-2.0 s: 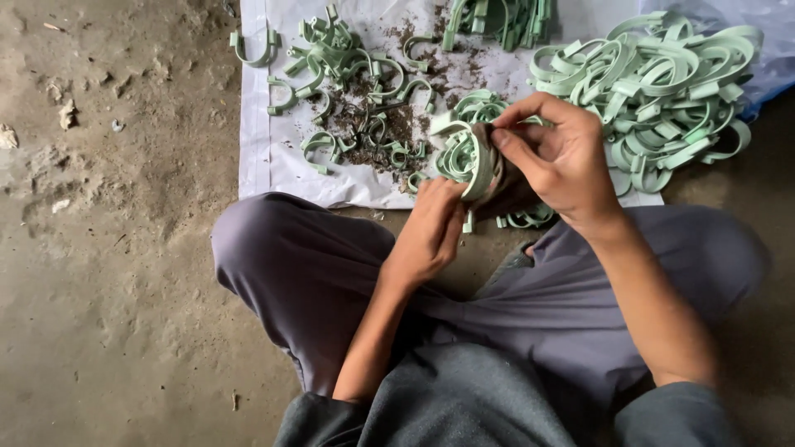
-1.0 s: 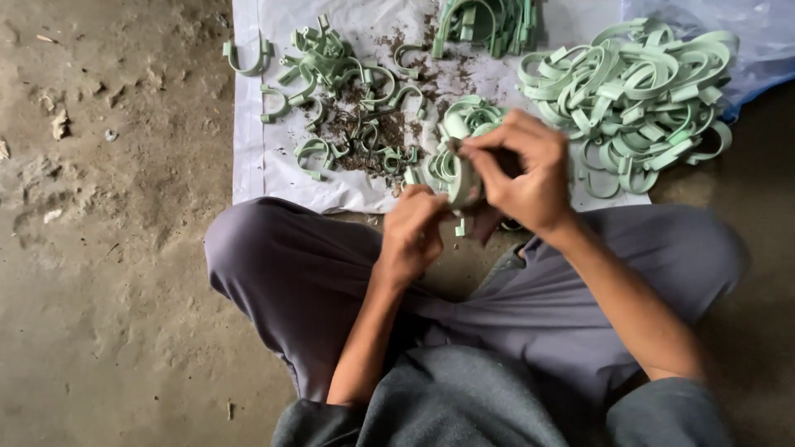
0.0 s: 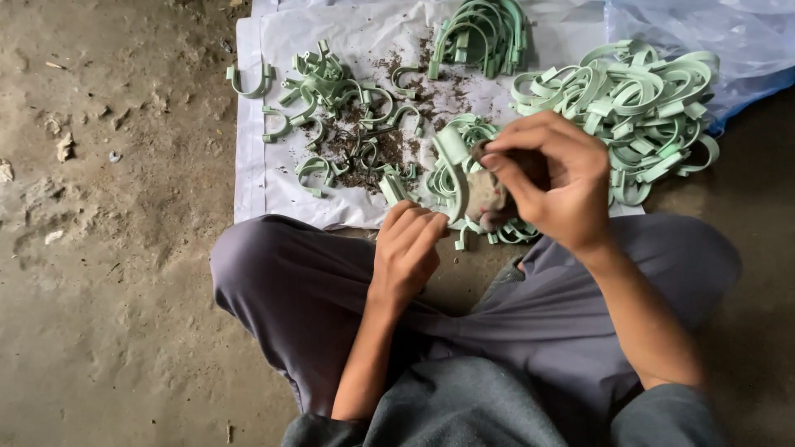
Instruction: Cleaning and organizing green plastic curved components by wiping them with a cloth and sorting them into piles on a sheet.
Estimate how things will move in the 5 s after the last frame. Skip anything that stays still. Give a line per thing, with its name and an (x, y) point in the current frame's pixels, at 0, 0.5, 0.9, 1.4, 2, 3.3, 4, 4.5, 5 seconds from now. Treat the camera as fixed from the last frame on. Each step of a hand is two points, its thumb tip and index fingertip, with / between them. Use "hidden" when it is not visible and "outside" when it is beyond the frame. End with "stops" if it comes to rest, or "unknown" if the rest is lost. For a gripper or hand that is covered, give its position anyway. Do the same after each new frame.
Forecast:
stained brown cloth: (497, 189) (482, 210) (472, 204) (483, 187) (489, 186) (458, 207) (529, 175) (456, 201) (458, 127)
green U-shaped plastic clamp: (455, 192) (471, 193) (485, 213) (454, 162) (450, 152) (435, 174) (432, 169) (437, 173) (453, 175)
left hand: (439, 221)/(449, 224) (452, 220)/(453, 216) (439, 223)/(453, 228) (396, 218)/(434, 182) (445, 209)/(451, 214) (432, 214)/(447, 212) (430, 216)/(435, 225) (419, 214)/(431, 232) (427, 211)/(436, 237)
right hand: (483, 156)/(489, 149) (479, 168)/(479, 174) (460, 182)/(460, 131) (485, 136)/(497, 113) (482, 142)/(518, 113) (457, 163)/(443, 155) (458, 165)/(439, 153) (465, 145)/(457, 141) (488, 136)/(477, 133)

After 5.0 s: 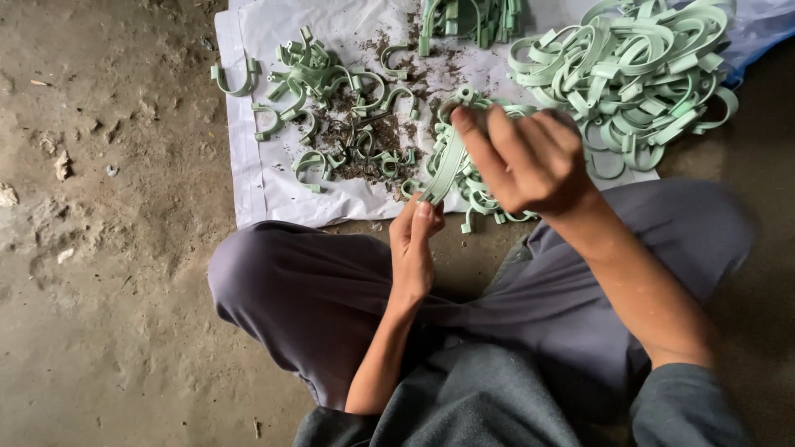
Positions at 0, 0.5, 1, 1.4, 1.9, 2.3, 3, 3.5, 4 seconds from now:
stained brown cloth: (447, 112) (487, 217) (489, 214) (485, 173) (462, 211) (459, 212) (476, 195) (500, 198) (480, 187)
green U-shaped plastic clamp: (448, 161) (459, 157) (470, 142) (427, 143) (426, 143) (429, 139) (436, 184) (460, 192) (466, 179)
left hand: (424, 203)/(437, 228) (385, 191)/(421, 221) (443, 197)/(444, 160) (420, 192)/(433, 182) (430, 196)/(439, 177) (429, 201)/(434, 177) (459, 217)/(448, 205) (461, 216)/(466, 223) (459, 224)/(473, 219)
right hand: (481, 118)/(469, 115) (455, 182)/(426, 191) (463, 133)/(446, 150) (475, 148)/(468, 113) (451, 160)/(426, 158) (459, 177)/(431, 176) (448, 172)/(441, 166) (464, 175)/(465, 174) (463, 144)/(461, 144)

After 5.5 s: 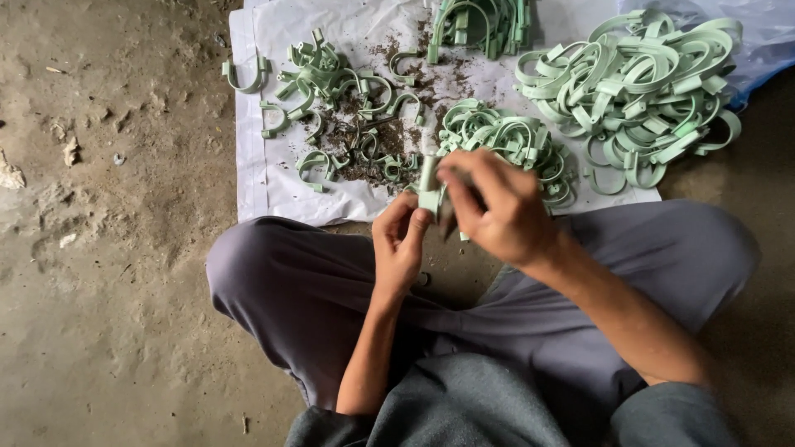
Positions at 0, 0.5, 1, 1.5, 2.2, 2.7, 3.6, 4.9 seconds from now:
stained brown cloth: (457, 205) (464, 206) (475, 182) (494, 178) (487, 180) (476, 195) (472, 225) (555, 183)
green U-shaped plastic clamp: (430, 184) (437, 181) (384, 189) (424, 174) (451, 148) (432, 152) (431, 161) (471, 176)
left hand: (425, 204)/(433, 219) (428, 203)/(436, 213) (432, 202)/(428, 200) (429, 210)/(431, 210) (458, 214)/(447, 183) (428, 196)/(440, 189) (422, 199)/(435, 205) (445, 211)/(457, 213)
right hand: (441, 177)/(436, 170) (464, 145)/(459, 147) (451, 156)/(446, 157) (483, 134)/(482, 115) (477, 134)/(481, 117) (454, 172)/(465, 164) (431, 179)/(432, 175) (564, 65)/(565, 78)

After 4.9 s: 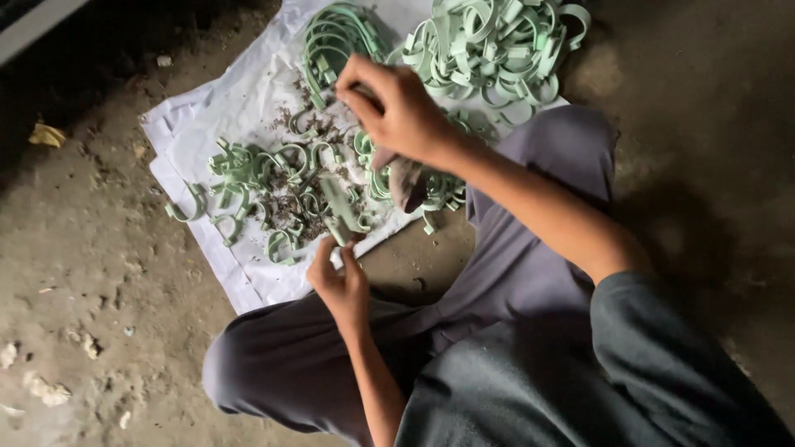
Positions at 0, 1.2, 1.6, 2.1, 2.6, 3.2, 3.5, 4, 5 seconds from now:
stained brown cloth: (402, 176) (342, 141) (335, 134) (341, 136) (276, 192) (184, 259) (209, 242) (221, 198) (224, 217)
green U-shaped plastic clamp: (339, 209) (309, 11) outside (526, 7) hidden hidden hidden hidden hidden
left hand: (345, 242)/(354, 239) (340, 132)/(357, 156) (331, 137)/(343, 124) (370, 144)/(348, 137) (248, 203)/(252, 212) (65, 238)/(48, 239) (142, 249)/(92, 197) (150, 215)/(99, 209) (183, 231)/(180, 224)
right hand: (345, 93)/(350, 103) outside/(346, 5) outside (498, 32)/(510, 38) (298, 196)/(288, 166) (240, 280)/(225, 238) (257, 211)/(277, 216) (303, 187)/(295, 169) (246, 174)/(239, 178)

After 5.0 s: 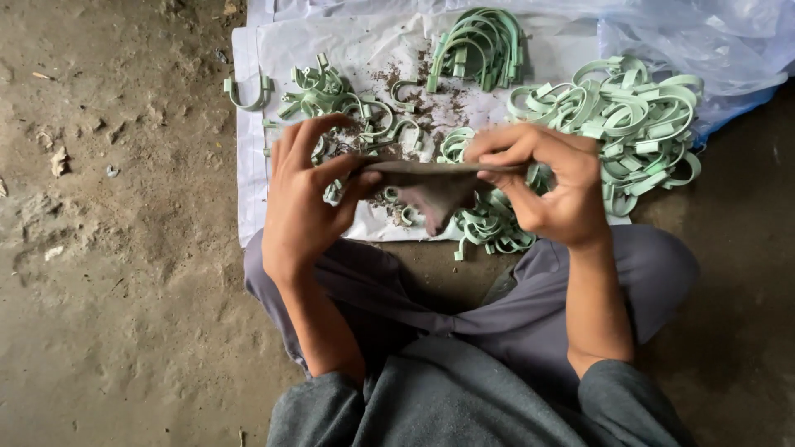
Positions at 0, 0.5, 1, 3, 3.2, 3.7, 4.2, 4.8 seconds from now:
stained brown cloth: (432, 186) (468, 211) (412, 173) (576, 239) (571, 239) (456, 243) (439, 222) (496, 179)
green U-shaped plastic clamp: (315, 185) (315, 185) (315, 185) (316, 191) (307, 181) (392, 164) (448, 139) (440, 158)
left hand: (381, 172)/(372, 160) (445, 209)/(443, 208) (439, 171)/(436, 164) (303, 187)/(300, 181) (293, 177)/(291, 178) (385, 211)/(374, 188) (427, 185)/(418, 166) (452, 206)/(427, 174)
right hand: (486, 166)/(487, 170) (466, 165)/(477, 147) (453, 200)/(448, 139) (675, 219)/(678, 243) (667, 205)/(656, 215) (445, 204)/(453, 189) (449, 180)/(455, 175) (473, 154)/(480, 149)

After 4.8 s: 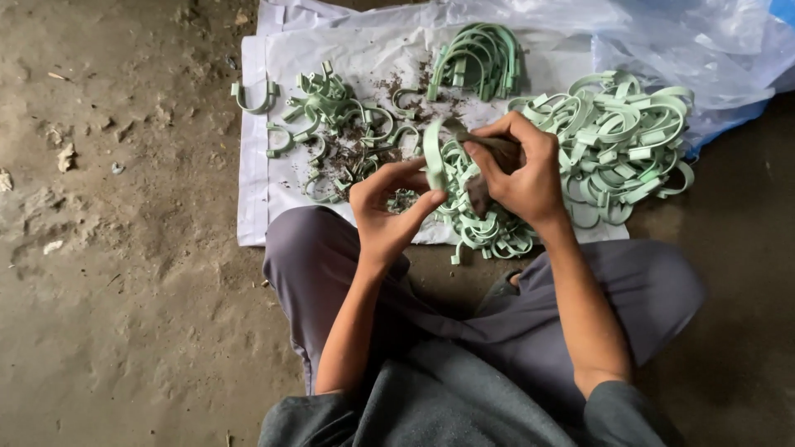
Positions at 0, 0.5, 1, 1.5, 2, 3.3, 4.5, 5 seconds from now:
stained brown cloth: (491, 168) (459, 197) (454, 190) (462, 195) (473, 222) (480, 210) (460, 218) (495, 202)
green U-shaped plastic clamp: (436, 147) (457, 118) (445, 116) (454, 119) (463, 130) (476, 149) (450, 192) (424, 171)
left hand: (447, 191)/(423, 160) (455, 170)/(439, 141) (439, 165)/(438, 151) (443, 169)/(445, 160) (447, 171)/(449, 167) (456, 181)/(462, 195) (449, 195)/(445, 205) (431, 182)/(436, 183)
right hand: (468, 142)/(475, 138) (455, 145)/(466, 152) (443, 149)/(450, 140) (448, 154)/(438, 148) (456, 150)/(444, 141) (488, 151)/(471, 140) (459, 184)/(443, 182) (499, 159)/(485, 147)

